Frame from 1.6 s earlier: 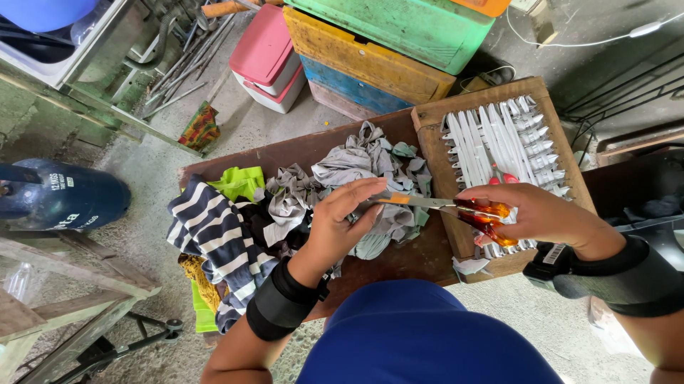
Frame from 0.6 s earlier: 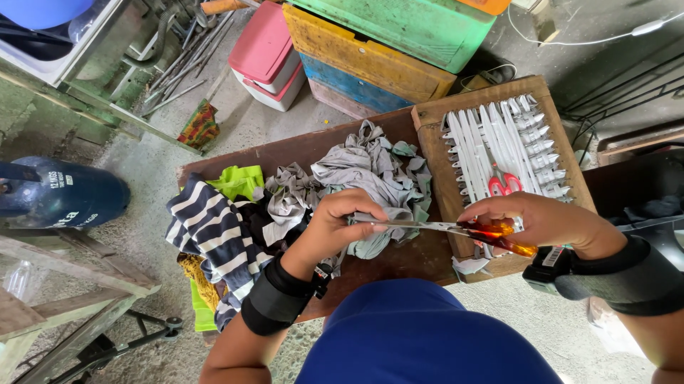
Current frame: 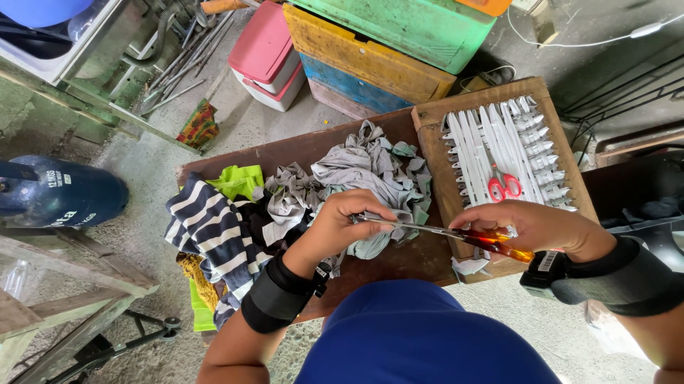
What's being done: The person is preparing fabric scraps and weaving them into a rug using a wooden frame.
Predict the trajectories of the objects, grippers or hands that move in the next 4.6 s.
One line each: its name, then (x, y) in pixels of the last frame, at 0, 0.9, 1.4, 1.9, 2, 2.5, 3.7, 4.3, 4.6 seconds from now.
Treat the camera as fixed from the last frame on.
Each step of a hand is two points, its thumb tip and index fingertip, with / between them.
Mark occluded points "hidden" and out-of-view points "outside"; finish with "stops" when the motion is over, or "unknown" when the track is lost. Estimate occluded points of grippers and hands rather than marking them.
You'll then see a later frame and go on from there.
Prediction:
orange-handled scissors: (462, 235) (447, 232) (444, 229) (510, 174) (509, 176) (498, 179) stops
grey fabric strip: (383, 221) (384, 228) (385, 226) (405, 211) (408, 207) (422, 196) (416, 196) stops
grey fabric strip: hidden hidden hidden hidden hidden hidden (332, 245) (339, 239) (346, 235)
left hand: (386, 231)/(392, 221) (399, 228)/(404, 220) (403, 230)/(404, 222) (414, 203)/(421, 183) (415, 197)/(414, 182) (422, 188)/(437, 182) (358, 215)/(355, 215) (357, 213)/(354, 217) (362, 215)/(357, 218)
right hand: (484, 256)/(453, 226) (469, 257)/(439, 226) (469, 248)/(437, 221) (512, 190)/(523, 165) (515, 197)/(524, 182) (449, 205)/(442, 181) (419, 198)/(411, 197) (413, 198)/(407, 200) (412, 195)/(406, 199)

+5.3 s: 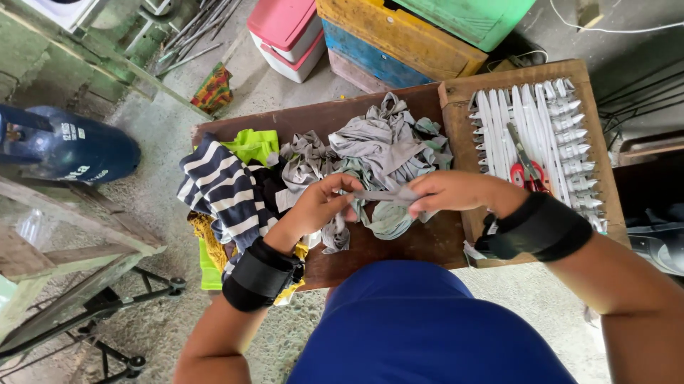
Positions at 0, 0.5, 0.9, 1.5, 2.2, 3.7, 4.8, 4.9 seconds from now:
grey fabric strip: (411, 197) (439, 180) (424, 185) (420, 183) (403, 171) (398, 167) (399, 160) (400, 161)
grey fabric strip: (372, 196) (389, 194) (372, 193) (409, 185) (394, 171) (388, 163) (386, 184) (386, 184)
left hand: (353, 197)/(361, 189) (344, 175)/(371, 185) (315, 178)/(329, 160) (407, 189)/(413, 179) (390, 172)/(398, 164) (400, 174)/(397, 147) (387, 162)/(400, 172) (390, 166)/(400, 181)
right hand: (415, 211)/(414, 217) (448, 183)/(443, 189) (427, 202)/(429, 203) (426, 175)/(426, 187) (405, 184)/(400, 169) (406, 179)/(401, 179) (411, 163)/(413, 156) (411, 168)/(412, 160)

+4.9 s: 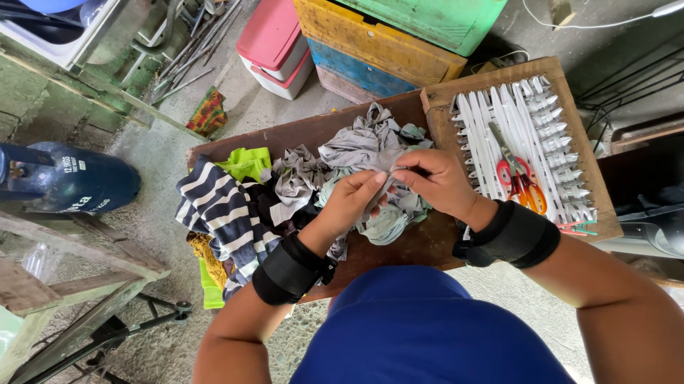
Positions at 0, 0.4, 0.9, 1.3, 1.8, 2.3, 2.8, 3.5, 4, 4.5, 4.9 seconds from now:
grey fabric strip: (387, 171) (393, 182) (382, 180) (382, 167) (380, 171) (388, 178) (395, 178) (392, 188) (411, 193) (404, 175) (401, 176)
left hand: (379, 177)/(390, 190) (390, 192)/(386, 183) (374, 182)/(372, 174) (372, 166)/(364, 163) (374, 168)/(366, 164) (383, 201)/(391, 193) (393, 203)/(406, 195) (395, 195)/(396, 165) (407, 202)/(406, 188) (398, 186)/(395, 178) (394, 178)/(397, 163)
right hand: (398, 177)/(399, 169) (400, 172)/(402, 171) (398, 179)/(392, 173) (390, 182)/(394, 160) (387, 188)/(388, 179) (396, 180)/(398, 181) (402, 186)/(397, 187) (401, 195)/(397, 187) (415, 197)/(414, 188) (405, 177)/(413, 175) (404, 178)/(410, 173)

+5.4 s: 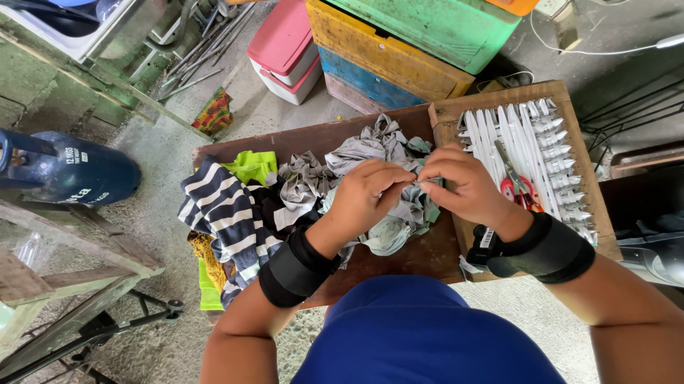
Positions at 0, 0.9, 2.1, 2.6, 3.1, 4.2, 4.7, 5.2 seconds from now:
orange-handled scissors: (518, 188) (518, 188) (518, 188) (518, 188) (518, 188) (522, 187) (591, 188) (474, 161)
grey fabric strip: (415, 188) (407, 182) (433, 217) (446, 213) (428, 217) (396, 204) (396, 206) (388, 178)
left hand: (405, 188)/(409, 179) (396, 182)/(396, 175) (366, 222)/(338, 226) (372, 210)/(349, 213) (429, 239)/(441, 205) (382, 209)/(393, 201) (382, 199)/(393, 197) (404, 193)/(404, 151)
right hand: (421, 187)/(423, 183) (419, 179)/(417, 181) (458, 231)/(465, 220) (479, 228)/(488, 222) (447, 219)/(449, 212) (518, 215)/(529, 204) (604, 213)/(604, 178) (425, 198)/(418, 157)

